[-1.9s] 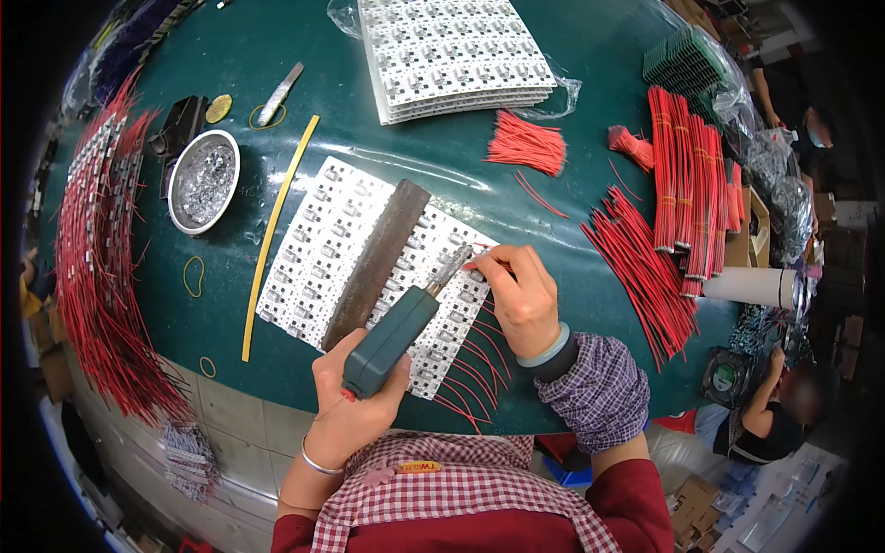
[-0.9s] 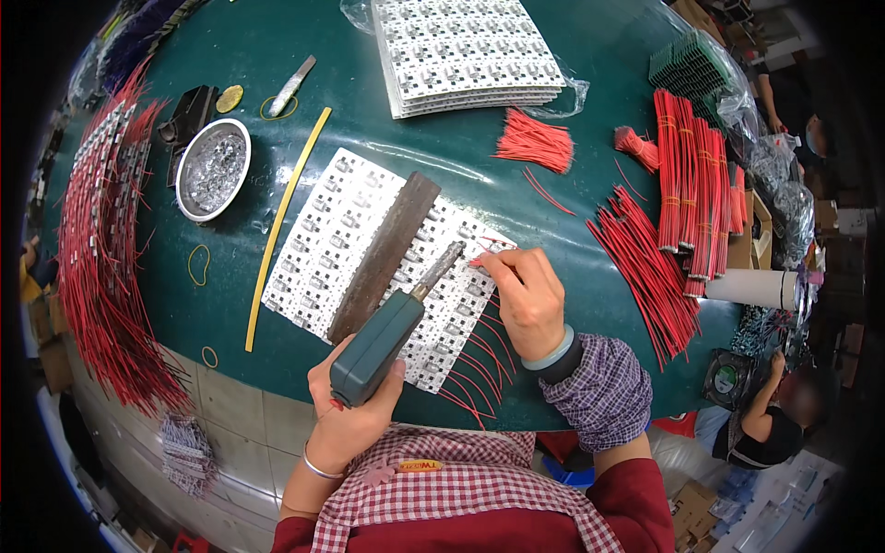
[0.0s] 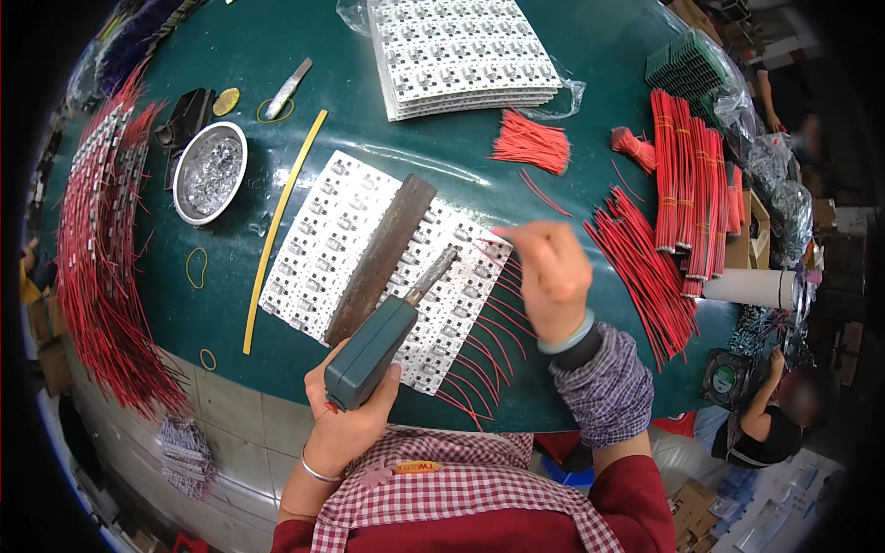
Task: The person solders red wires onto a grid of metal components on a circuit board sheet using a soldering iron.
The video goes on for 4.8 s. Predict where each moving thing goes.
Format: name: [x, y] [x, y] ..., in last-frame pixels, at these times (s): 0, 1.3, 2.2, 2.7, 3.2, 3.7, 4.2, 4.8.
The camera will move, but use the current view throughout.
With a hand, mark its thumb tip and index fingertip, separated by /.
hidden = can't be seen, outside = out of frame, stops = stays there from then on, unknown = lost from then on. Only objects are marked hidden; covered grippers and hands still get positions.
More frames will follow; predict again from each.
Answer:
right hand: [522, 247]/[511, 231] [502, 278]/[492, 263] [499, 272]/[490, 260] [500, 273]/[488, 260] [501, 274]/[490, 261] [487, 287]/[484, 274] stops

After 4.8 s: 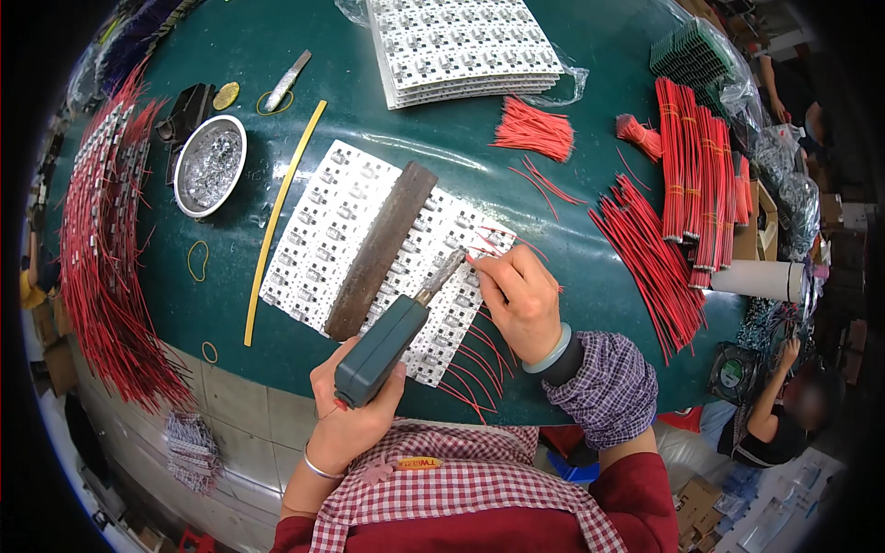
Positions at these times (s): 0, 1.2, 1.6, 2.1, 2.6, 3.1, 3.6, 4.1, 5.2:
dark green soldering iron: [387, 344] [357, 353] [357, 358] [360, 360] [354, 360] [374, 363] [380, 361] [370, 365] [365, 368]
few short red wires: [478, 260] [478, 259] [486, 271] [513, 298] [476, 269] [473, 270] [472, 269] hidden [477, 273]
left hand: [399, 367]/[391, 357] [386, 373]/[373, 360] [385, 378]/[373, 368] [388, 381]/[377, 371] [384, 380]/[370, 368] [391, 381]/[382, 373] [394, 380]/[385, 377] [388, 382]/[380, 372] [387, 385]/[376, 371]
right hand: [484, 272]/[482, 262] [485, 271]/[483, 261] [497, 281]/[495, 273] [528, 311]/[529, 297] [486, 275]/[486, 269] [490, 280]/[485, 271] [491, 280]/[483, 271] unknown

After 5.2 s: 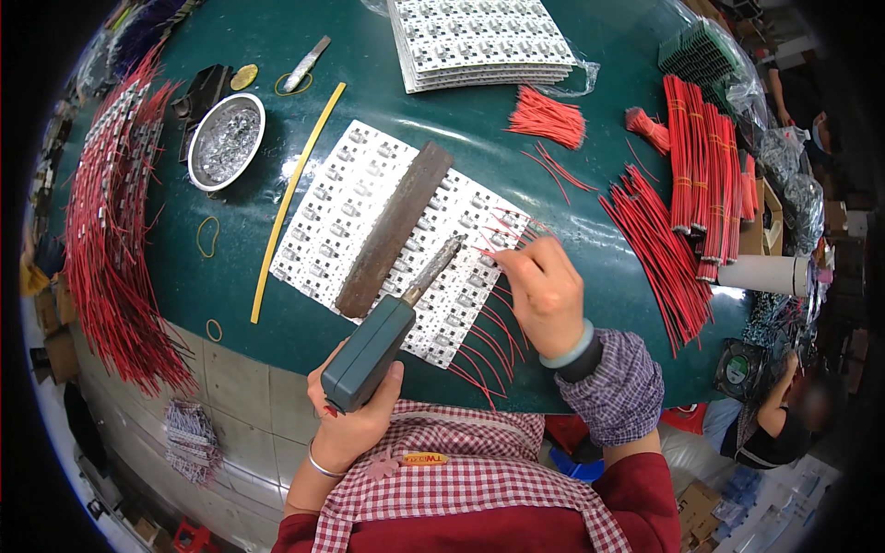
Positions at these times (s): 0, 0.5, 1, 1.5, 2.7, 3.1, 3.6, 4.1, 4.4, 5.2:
dark green soldering iron: [375, 347] [371, 346] [381, 345] [388, 343] [365, 353] [372, 359] [379, 358] [368, 365] [360, 362] [374, 364]
few short red wires: [491, 254] [482, 267] [480, 263] [480, 261] [516, 314] [479, 270] [479, 268] [478, 268] [554, 282] [469, 276]
left hand: [397, 365]/[387, 350] [397, 371]/[385, 355] [398, 365]/[389, 352] [400, 362]/[389, 360] [386, 373]/[374, 360] [387, 378]/[380, 367] [391, 377]/[385, 371] [386, 383]/[379, 368] [381, 381]/[369, 368] [389, 381]/[381, 372]
right hand: [516, 271]/[507, 258] [493, 281]/[493, 272] [487, 276]/[487, 267] [487, 275]/[486, 264] [529, 324]/[533, 312] [489, 277]/[488, 269] [488, 277]/[487, 269] [488, 277]/[489, 269] [558, 294]/[559, 285] [473, 282]/[477, 280]

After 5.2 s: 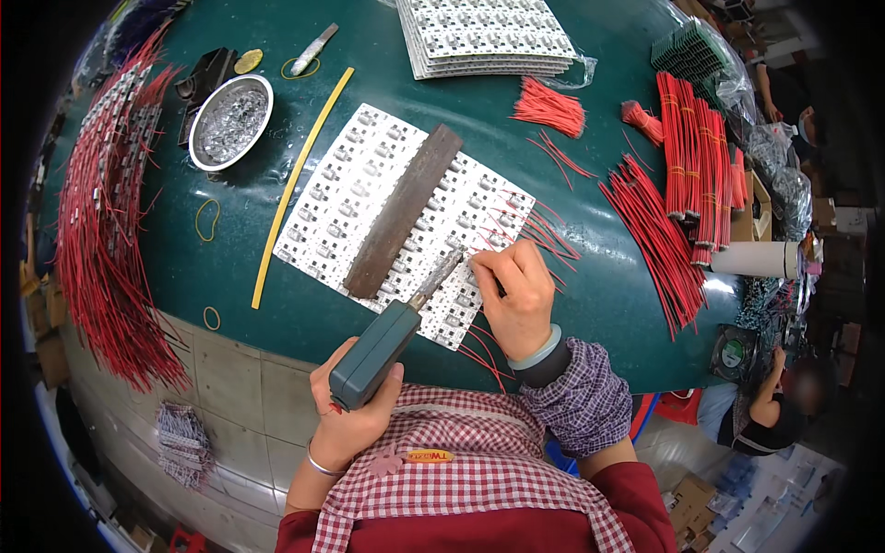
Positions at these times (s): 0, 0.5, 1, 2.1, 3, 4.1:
dark green soldering iron: [382, 348] [386, 347] [373, 349] [360, 350] [377, 364] [363, 369]
small bunch of short red wires: [560, 156] [560, 156] [560, 156] [489, 272] [486, 278] [475, 284]
left hand: [397, 366]/[389, 357] [398, 367]/[389, 363] [392, 367]/[384, 353] [382, 366]/[373, 353] [390, 383]/[384, 375] [381, 384]/[375, 370]
right hand: [479, 264]/[484, 261] [479, 267]/[482, 261] [482, 266]/[486, 262] [495, 280]/[499, 273] [491, 289]/[493, 284] [482, 297]/[486, 291]

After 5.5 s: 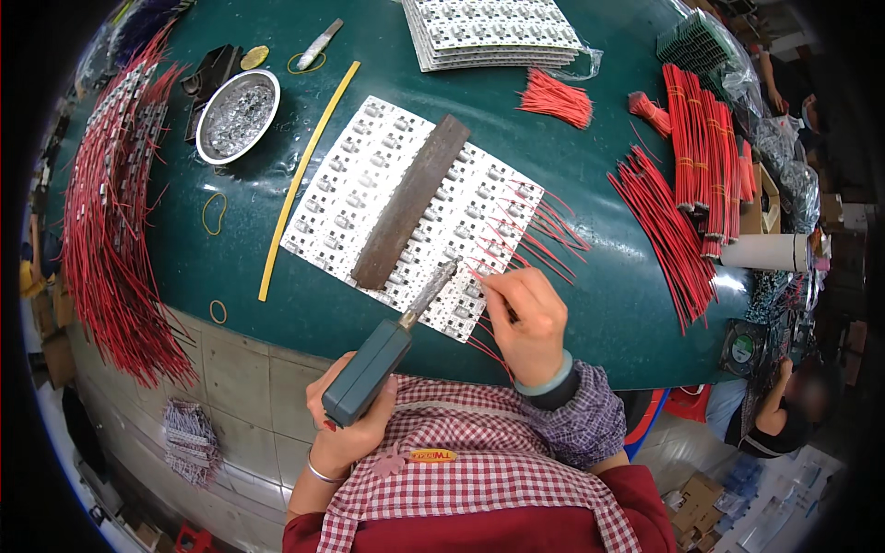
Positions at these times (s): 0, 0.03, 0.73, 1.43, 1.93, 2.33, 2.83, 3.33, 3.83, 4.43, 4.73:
dark green soldering iron: [373, 366] [371, 367] [369, 379] [366, 382] [358, 385] [366, 384] [374, 382] [355, 391] [374, 387] [358, 384] [351, 371]
small bunch of short red wires: [481, 276] [488, 284] [477, 282] [477, 281] [479, 293] [468, 292] [465, 293] [465, 293] [465, 293] hidden hidden
left hand: [386, 385]/[382, 370] [386, 385]/[381, 369] [385, 396]/[378, 382] [381, 398]/[376, 387] [377, 402]/[370, 383] [380, 402]/[374, 387] [385, 397]/[378, 384] [373, 404]/[367, 386] [380, 399]/[375, 387] [376, 398]/[369, 380] [370, 386]/[360, 367]
right hand: [492, 290]/[492, 284] [495, 292]/[496, 286] [485, 290]/[484, 284] [485, 291]/[486, 283] [486, 304]/[485, 297] [470, 297]/[473, 295] [469, 300]/[471, 294] [469, 300]/[471, 294] [468, 300]/[471, 294] [470, 300]/[472, 297] [549, 158]/[550, 156]

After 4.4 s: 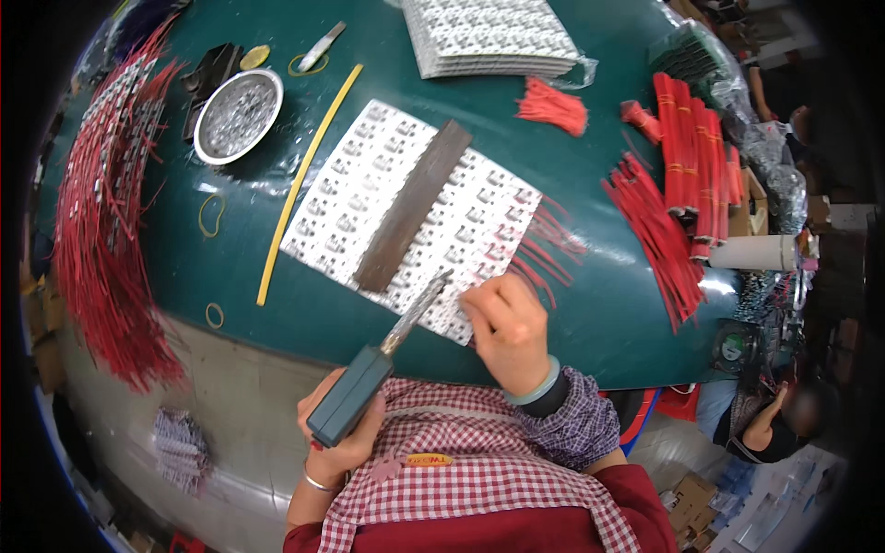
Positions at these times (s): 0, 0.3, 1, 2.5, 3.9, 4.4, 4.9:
dark green soldering iron: [357, 390] [349, 376] [344, 377] [341, 392] [369, 399] [356, 407] [361, 408]
few short red wires: hidden hidden [546, 104] [537, 165] [456, 306] [455, 306] [450, 317]
left hand: [375, 403]/[367, 385] [369, 392]/[358, 372] [365, 393]/[354, 376] [365, 404]/[354, 387] [380, 413]/[372, 399] [371, 419]/[365, 402] [374, 421]/[367, 400]
right hand: [467, 304]/[470, 301] [543, 167]/[544, 165] [548, 104]/[548, 99] [550, 173]/[544, 167] [479, 313]/[464, 305] [479, 315]/[464, 304] [466, 328]/[458, 315]

